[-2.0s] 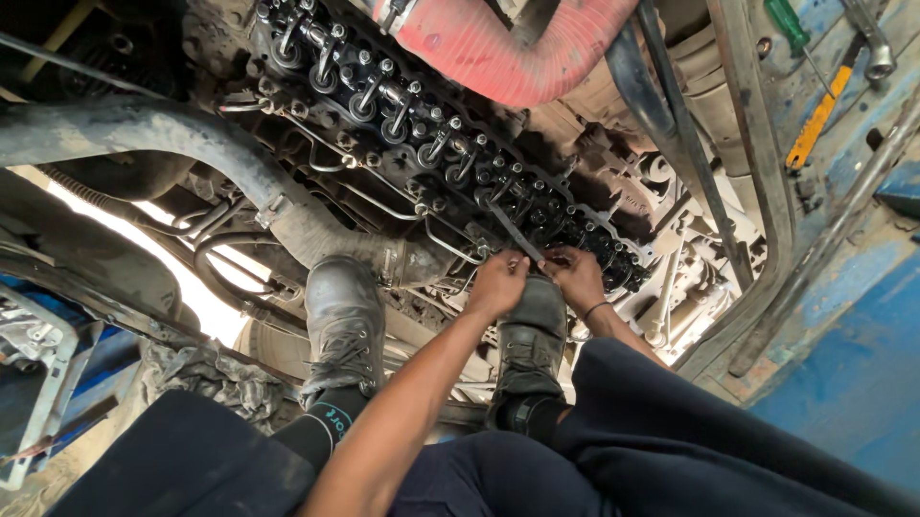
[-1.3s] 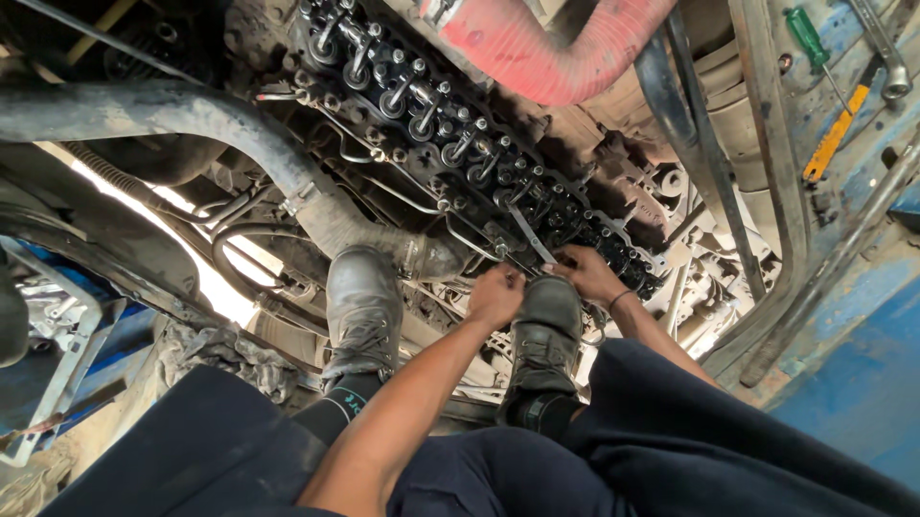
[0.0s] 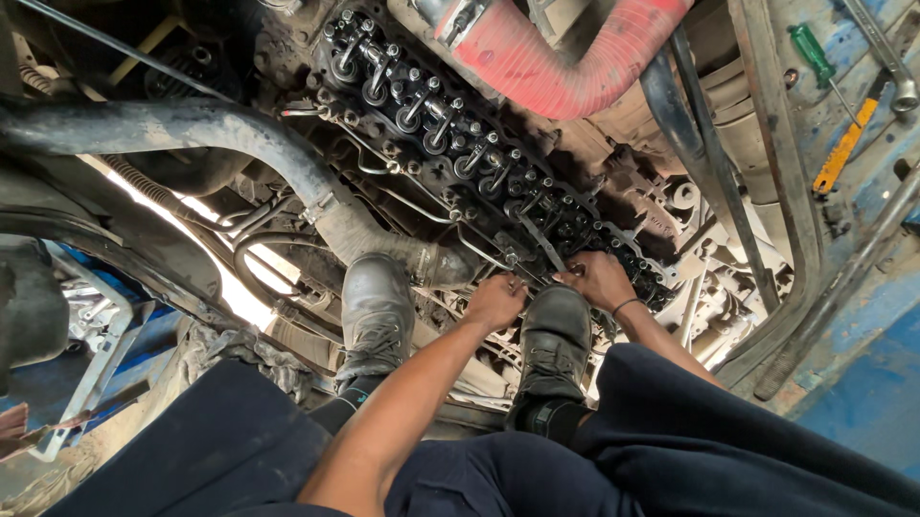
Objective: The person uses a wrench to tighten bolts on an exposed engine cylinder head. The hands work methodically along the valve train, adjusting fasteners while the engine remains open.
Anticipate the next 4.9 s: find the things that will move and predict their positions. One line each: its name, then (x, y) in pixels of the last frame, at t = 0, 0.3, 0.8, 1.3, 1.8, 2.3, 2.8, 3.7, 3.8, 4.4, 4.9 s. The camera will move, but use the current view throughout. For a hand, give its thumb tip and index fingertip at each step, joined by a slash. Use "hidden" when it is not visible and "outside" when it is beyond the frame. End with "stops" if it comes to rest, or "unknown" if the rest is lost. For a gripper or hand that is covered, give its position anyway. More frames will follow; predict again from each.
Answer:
metal feeler gauge: (546, 247) (547, 248) (544, 250) (556, 246) (711, 287) (898, 359) (528, 253) (541, 249) (533, 252) (533, 241) (549, 233)
red elbow hose on gray pipe: (555, 86) (555, 86) (555, 86) (555, 86) (563, 85) (582, 65) (546, 108) (562, 101) (574, 93) (546, 97) (536, 121)
left hand: (524, 288)/(517, 283) (531, 293)/(525, 292) (515, 259)/(497, 266) (440, 207)/(430, 189) (480, 170)/(510, 127) (529, 121)/(569, 109) (500, 189)/(585, 199) (564, 190)/(615, 164) (572, 170)/(615, 138) (518, 148)/(588, 63) (498, 157)/(558, 91)
right hand: (558, 278)/(571, 267) (560, 278)/(571, 270) (559, 281)/(564, 270) (573, 280)/(581, 259) (714, 307)/(716, 269) (905, 407)/outside (522, 281)/(537, 273) (537, 266)/(533, 265) (529, 268)/(524, 268) (518, 272)/(526, 271) (546, 266)/(545, 258)

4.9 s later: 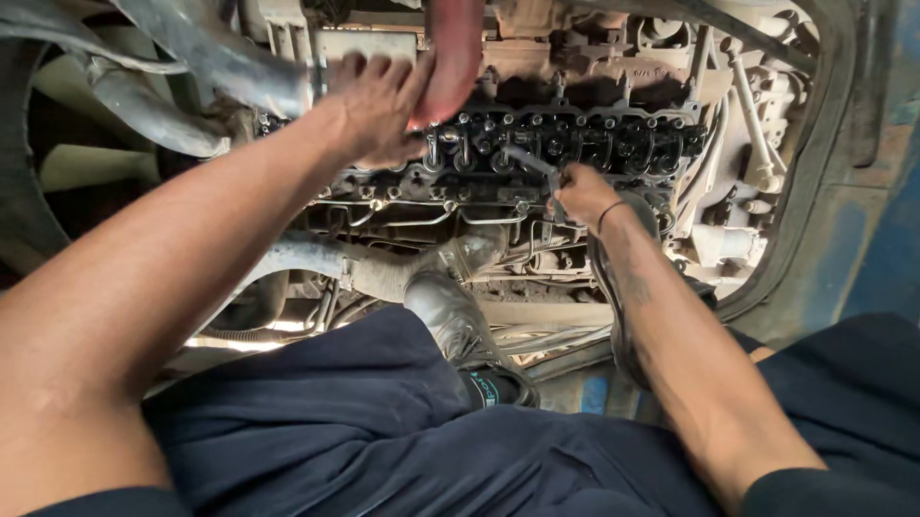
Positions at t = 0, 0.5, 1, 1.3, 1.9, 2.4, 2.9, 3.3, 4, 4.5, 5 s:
metal feeler gauge: (540, 165) (531, 172) (533, 176) (523, 172) (530, 181) (530, 180) (528, 179) (526, 172) (526, 174) (523, 171) (523, 166)
red elbow hose on gray pipe: (446, 89) (440, 104) (433, 104) (420, 96) outside (455, 5) (430, 25) (428, 15) stops
left hand: (422, 150)/(424, 58) (414, 152)/(418, 68) (416, 165)/(408, 75) (408, 144)/(381, 97) (449, 50)/outside (444, 49)/outside (386, 31)/outside (442, 154)/(431, 168) (495, 171)/(499, 176) (503, 172)/(504, 178) (507, 166)/(507, 172)
right hand: (558, 195)/(553, 188) (556, 197)/(551, 205) (551, 200)/(550, 207) (544, 199)/(542, 204) (547, 204)/(549, 210) (549, 205)/(548, 213) (545, 203)/(543, 212) (541, 196)/(539, 202) (536, 194)/(528, 198) (536, 170)/(529, 175) (534, 169)/(528, 176)

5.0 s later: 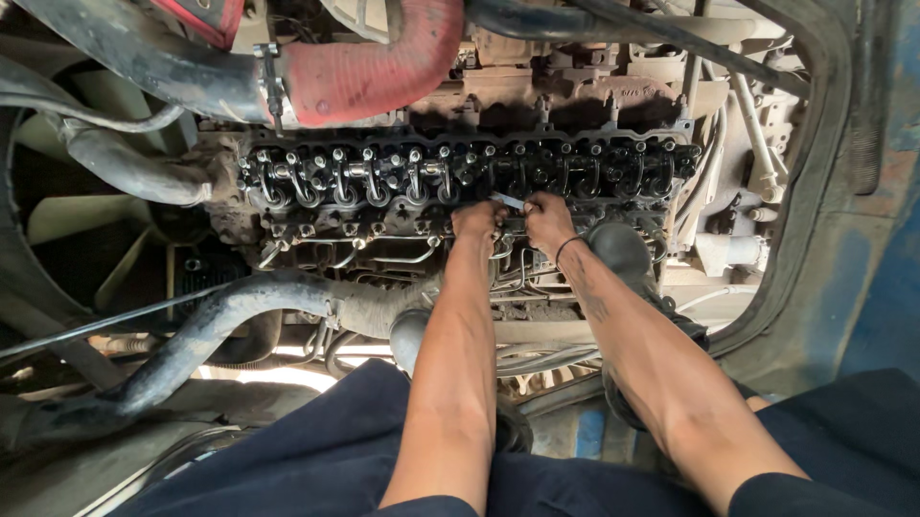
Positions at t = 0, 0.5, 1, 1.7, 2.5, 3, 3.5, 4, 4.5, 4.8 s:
metal feeler gauge: (515, 203) (514, 204) (516, 206) (517, 205) (529, 210) (516, 222) stops
right hand: (526, 205)/(520, 213) (526, 203)/(521, 208) (526, 203)/(522, 210) (528, 206)/(527, 207) (538, 212)/(534, 219) (513, 233)/(509, 237) (518, 247)/(525, 242) (518, 242)/(526, 243) (524, 235)/(533, 234) (524, 235)/(531, 233)

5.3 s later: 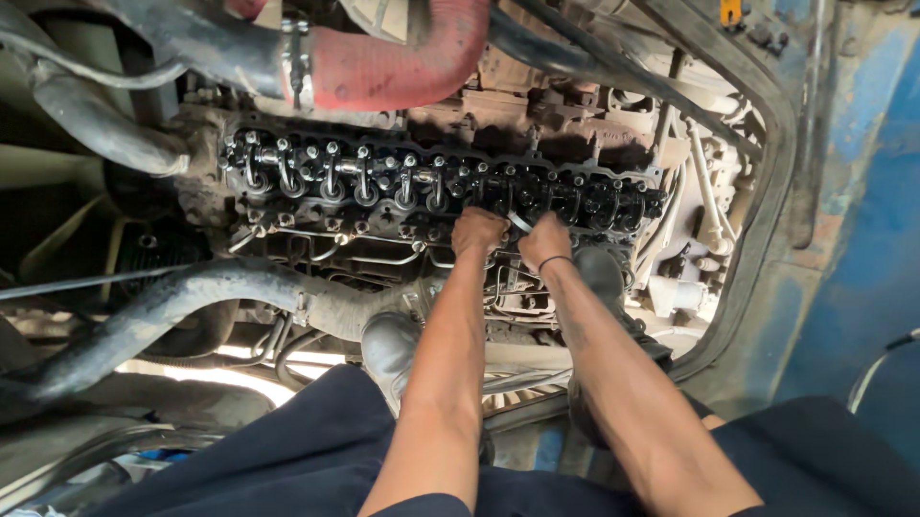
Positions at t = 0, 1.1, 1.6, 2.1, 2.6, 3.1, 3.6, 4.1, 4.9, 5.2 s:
left hand: (508, 225)/(499, 223) (509, 223)/(489, 224) (508, 221)/(498, 227) (509, 223)/(502, 222) (510, 221)/(501, 220) (518, 205)/(500, 207) (511, 200)/(500, 200) (509, 200)/(501, 203) (472, 155)/(466, 160) (448, 161)/(444, 172)
right hand: (530, 237)/(544, 228) (554, 238)/(545, 228) (563, 236)/(550, 227) (552, 240)/(546, 226) (557, 238)/(548, 227) (554, 235)/(544, 227) (551, 233)/(542, 227) (548, 237)/(541, 230) (557, 231)/(549, 228) (560, 232)/(549, 226)

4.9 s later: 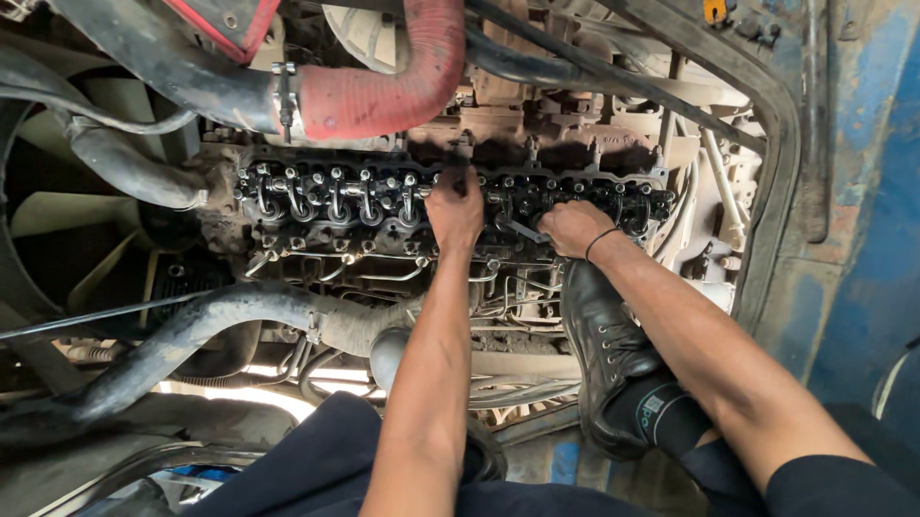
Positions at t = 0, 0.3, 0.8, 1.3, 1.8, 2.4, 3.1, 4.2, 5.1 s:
metal feeler gauge: (530, 233) (530, 234) (534, 235) (528, 235) (538, 238) (537, 237) (522, 245) (504, 240) (504, 240)
left hand: (470, 168)/(466, 173) (448, 175)/(445, 185) (444, 193)/(442, 201) (453, 202)/(450, 210) (449, 206)/(446, 213) (450, 207)/(448, 213) (451, 207)/(449, 215) (466, 231)/(465, 230) (476, 232)/(477, 232)
right hand: (560, 238)/(552, 235) (563, 239)/(552, 233) (567, 240)/(556, 235) (558, 241)/(553, 237) (569, 242)/(555, 235) (568, 241)/(561, 237) (559, 249)/(546, 247) (531, 251)/(530, 246) (532, 249)/(531, 249)

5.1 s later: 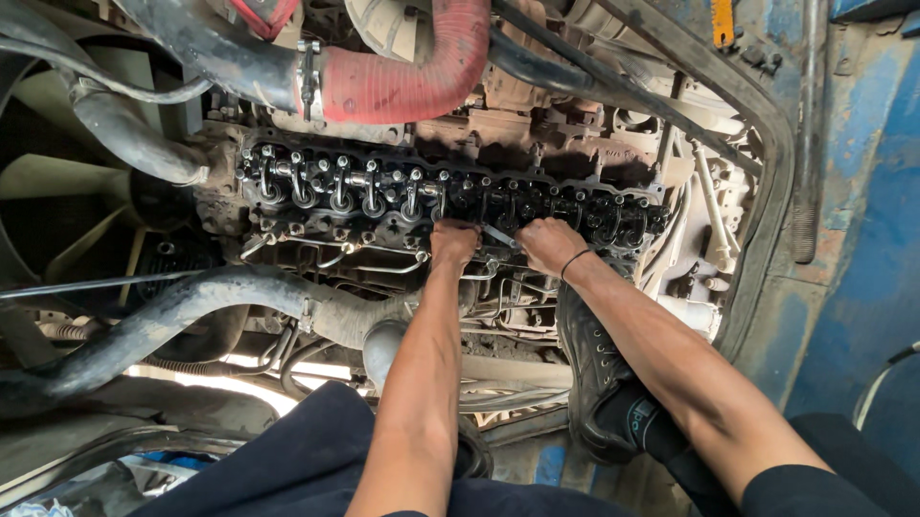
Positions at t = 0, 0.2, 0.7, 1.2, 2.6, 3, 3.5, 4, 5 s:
steel ring wrench: hidden hidden hidden hidden outside outside (597, 45) (538, 204) (534, 191)
left hand: (477, 228)/(478, 229) (477, 227)/(476, 226) (478, 223)/(477, 225) (476, 222)/(475, 222) (452, 207)/(455, 216) (450, 209)/(454, 218) (460, 209)/(465, 218) (458, 194)/(458, 196) (481, 172)/(475, 164)
right hand: (531, 249)/(530, 249) (531, 251)/(528, 250) (530, 247)/(528, 245) (528, 245)/(521, 240) outside outside (606, 63)/(605, 45) (532, 199)/(536, 203) (600, 171)/(594, 184)

